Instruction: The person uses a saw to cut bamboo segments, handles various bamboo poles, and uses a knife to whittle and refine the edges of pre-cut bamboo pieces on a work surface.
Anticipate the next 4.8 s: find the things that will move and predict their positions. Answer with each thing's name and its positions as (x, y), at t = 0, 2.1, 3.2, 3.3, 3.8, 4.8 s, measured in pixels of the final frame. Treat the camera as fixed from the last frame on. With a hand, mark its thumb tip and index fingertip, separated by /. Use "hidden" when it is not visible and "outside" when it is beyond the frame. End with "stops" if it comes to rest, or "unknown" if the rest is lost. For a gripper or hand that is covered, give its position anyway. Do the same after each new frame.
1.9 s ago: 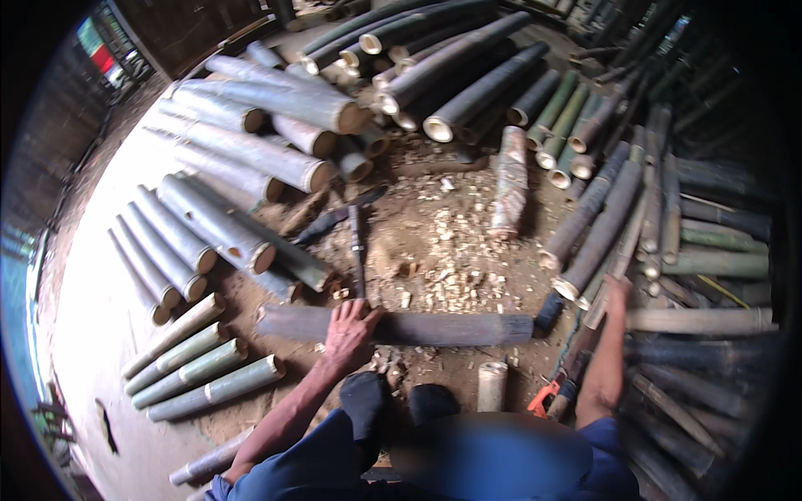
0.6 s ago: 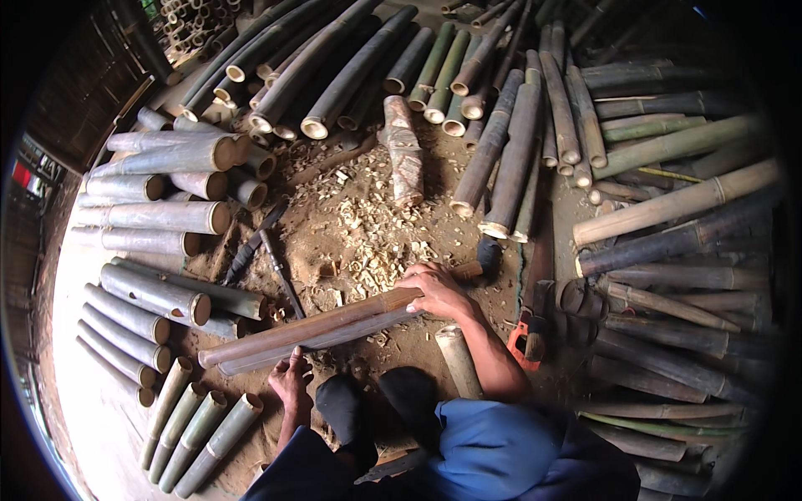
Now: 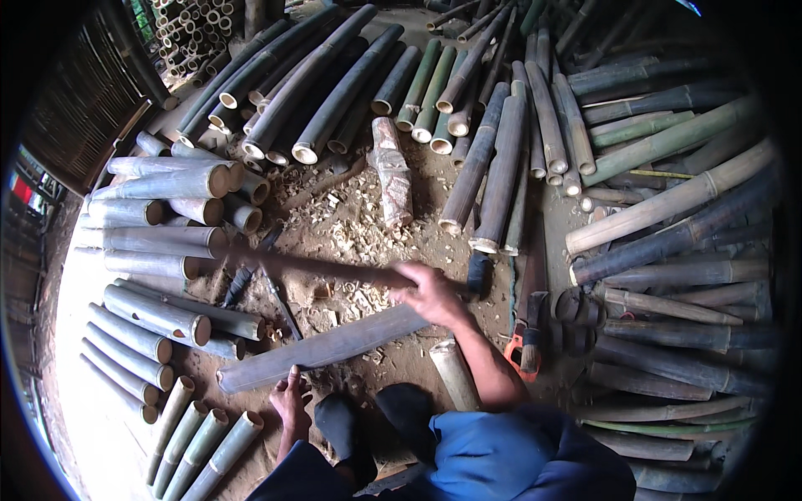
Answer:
thick plain grey-purple bamboo tube: (338, 344) (338, 344) (338, 344) (338, 344) (310, 330) (309, 339)
bamboo tube with two oval holes: (157, 314) (380, 360) (366, 354) (370, 354) (361, 353) (360, 353)
long thin brown bamboo strip: (338, 271) (519, 172) stops
chisel with wooden handle: (281, 304) (281, 304) (278, 268) stops
left hand: (293, 366)/(299, 377) (321, 383)/(301, 345) (279, 274)/(267, 263) (324, 316)/(309, 285) (317, 349)/(299, 314) (328, 379)/(311, 329)
right hand: (387, 292)/(389, 268) (458, 300)/(458, 299) (448, 303)/(448, 300) (451, 309)/(453, 302) (436, 315)/(435, 302) (433, 300)/(439, 285)

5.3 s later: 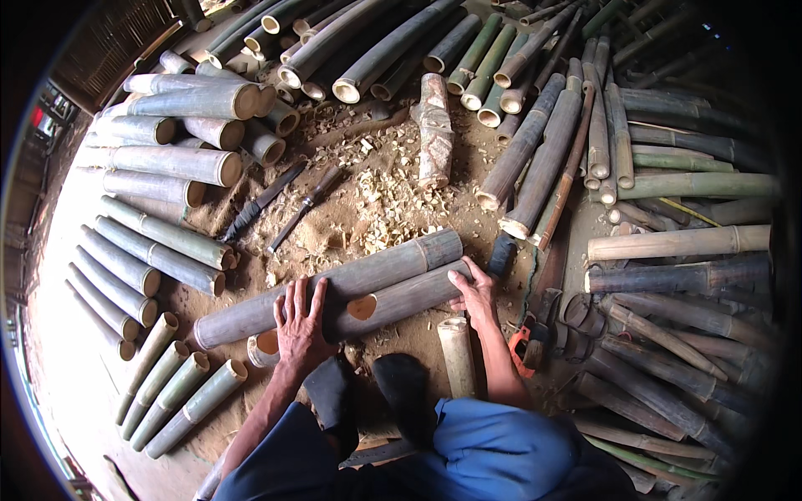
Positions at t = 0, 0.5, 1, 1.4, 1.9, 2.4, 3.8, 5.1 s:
thick plain grey-purple bamboo tube: (332, 286) (332, 284) (331, 284) (329, 287) (323, 289) hidden (320, 291) (300, 297)
bamboo tube with two oval holes: (363, 312) (362, 312) (361, 309) (361, 312) (358, 313) hidden (356, 316) (340, 320)
small knife with pale wooden handle: (541, 331) (541, 331) (541, 331) (540, 331) (447, 336) (378, 339) (403, 328) (296, 371)
right hand: (450, 271)/(460, 258) (449, 272)/(458, 259) (452, 270)/(465, 255) (531, 309)/(556, 299) (448, 316)/(444, 307) (373, 335)/(379, 329) (397, 318)/(405, 308) (301, 363)/(302, 350)

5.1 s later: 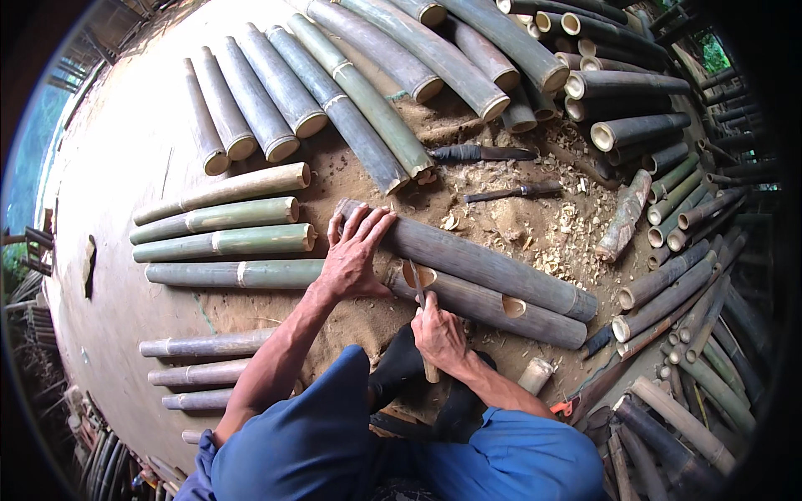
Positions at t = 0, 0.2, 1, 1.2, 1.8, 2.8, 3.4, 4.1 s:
small knife with pale wooden handle: (424, 321) (423, 320) (424, 317) (423, 319) (425, 318) (426, 323) (444, 324) (454, 333)
right hand: (417, 312)/(425, 301) (416, 312)/(425, 298) (416, 306)/(425, 292) (415, 305)/(427, 290) (418, 304)/(425, 300) (419, 302)/(427, 297) (440, 315)/(448, 310) (451, 310)/(457, 314)

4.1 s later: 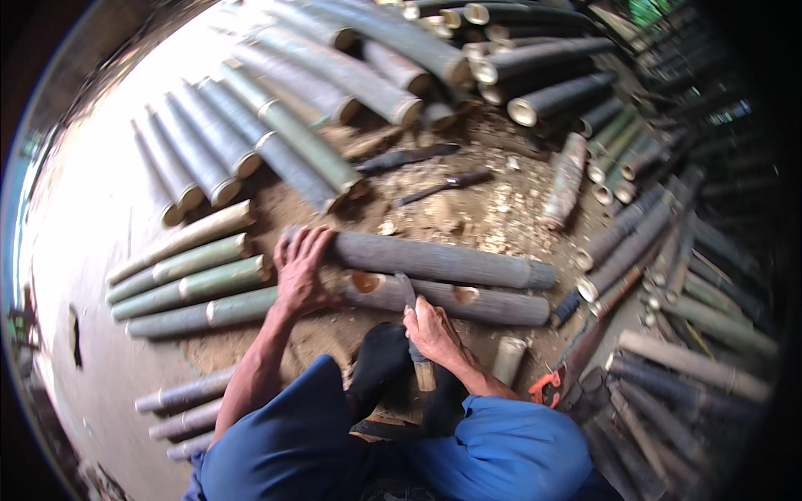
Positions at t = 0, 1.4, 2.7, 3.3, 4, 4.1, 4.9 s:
thick plain grey-purple bamboo tube: (420, 261) (404, 260) (418, 261) (423, 233) (421, 186) (446, 210) (407, 273)
bamboo tube with two oval holes: (441, 299) (450, 290) (206, 138) stops
small knife with pale wooden handle: (415, 331) (539, 350) hidden hidden hidden hidden hidden
short mottled wooden log: (565, 182) (565, 182) (565, 182) (565, 182) (558, 172) (573, 186) (473, 253)
left hand: (338, 304)/(330, 231) (380, 329)/(373, 286) (291, 298)/(291, 286) (260, 311)/(254, 286) (420, 264)/(395, 224) (427, 286)/(404, 244) (387, 329)/(377, 286)
right hand: (406, 310)/(414, 312) (531, 351)/(546, 348) (480, 289)/(486, 248) (490, 277)/(506, 235) (532, 190)/(574, 193) (542, 200)/(574, 205) (545, 290)/(564, 292)

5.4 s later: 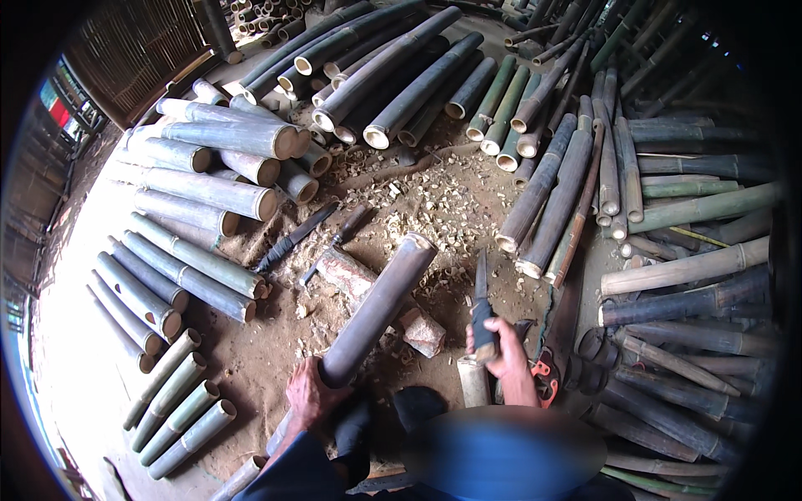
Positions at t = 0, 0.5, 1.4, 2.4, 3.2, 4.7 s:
thick plain grey-purple bamboo tube: (355, 342) (359, 344) (360, 342) (362, 343) (353, 343) (300, 326)
long knife with black wrapped handle: (482, 316) (431, 294) (454, 266) (481, 237) (450, 268) (461, 285)
left hand: (349, 387)/(321, 360) (355, 382)/(327, 361) (351, 377)/(328, 366) (359, 374)/(330, 361) (357, 375)/(326, 356) (317, 344)/(282, 304)
right hand: (486, 324)/(475, 313) (434, 297)/(450, 296) (452, 257)/(467, 270) (471, 235)/(481, 253) (452, 267)/(465, 274) (455, 295)/(469, 290)

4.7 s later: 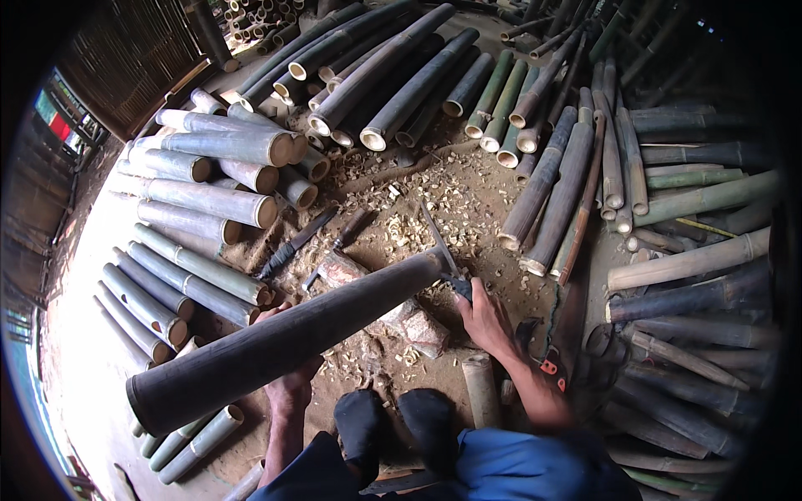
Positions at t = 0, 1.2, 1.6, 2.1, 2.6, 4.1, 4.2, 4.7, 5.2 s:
thick plain grey-purple bamboo tube: (301, 332) (303, 342) (302, 343) (302, 342) (305, 341) (288, 343) (291, 343) (301, 337) (302, 335)
long knife with black wrapped handle: (461, 286) (461, 272) (473, 270) (461, 271) (468, 266) (455, 253) (462, 262) (487, 260) (486, 265)
left hand: (316, 350)/(281, 311) (346, 359)/(296, 312) (347, 360)/(296, 310) (353, 350)/(304, 303) (362, 358)/(324, 302) (348, 346)/(301, 294) (351, 342)/(304, 294) (358, 346)/(320, 295) (354, 340)/(310, 292)
right hand: (457, 296)/(471, 290) (457, 284)/(469, 277) (466, 280)/(473, 270) (460, 282)/(472, 278) (465, 278)/(479, 270) (449, 261)/(463, 255) (453, 269)/(467, 262) (486, 270)/(498, 266) (479, 267)/(491, 264)

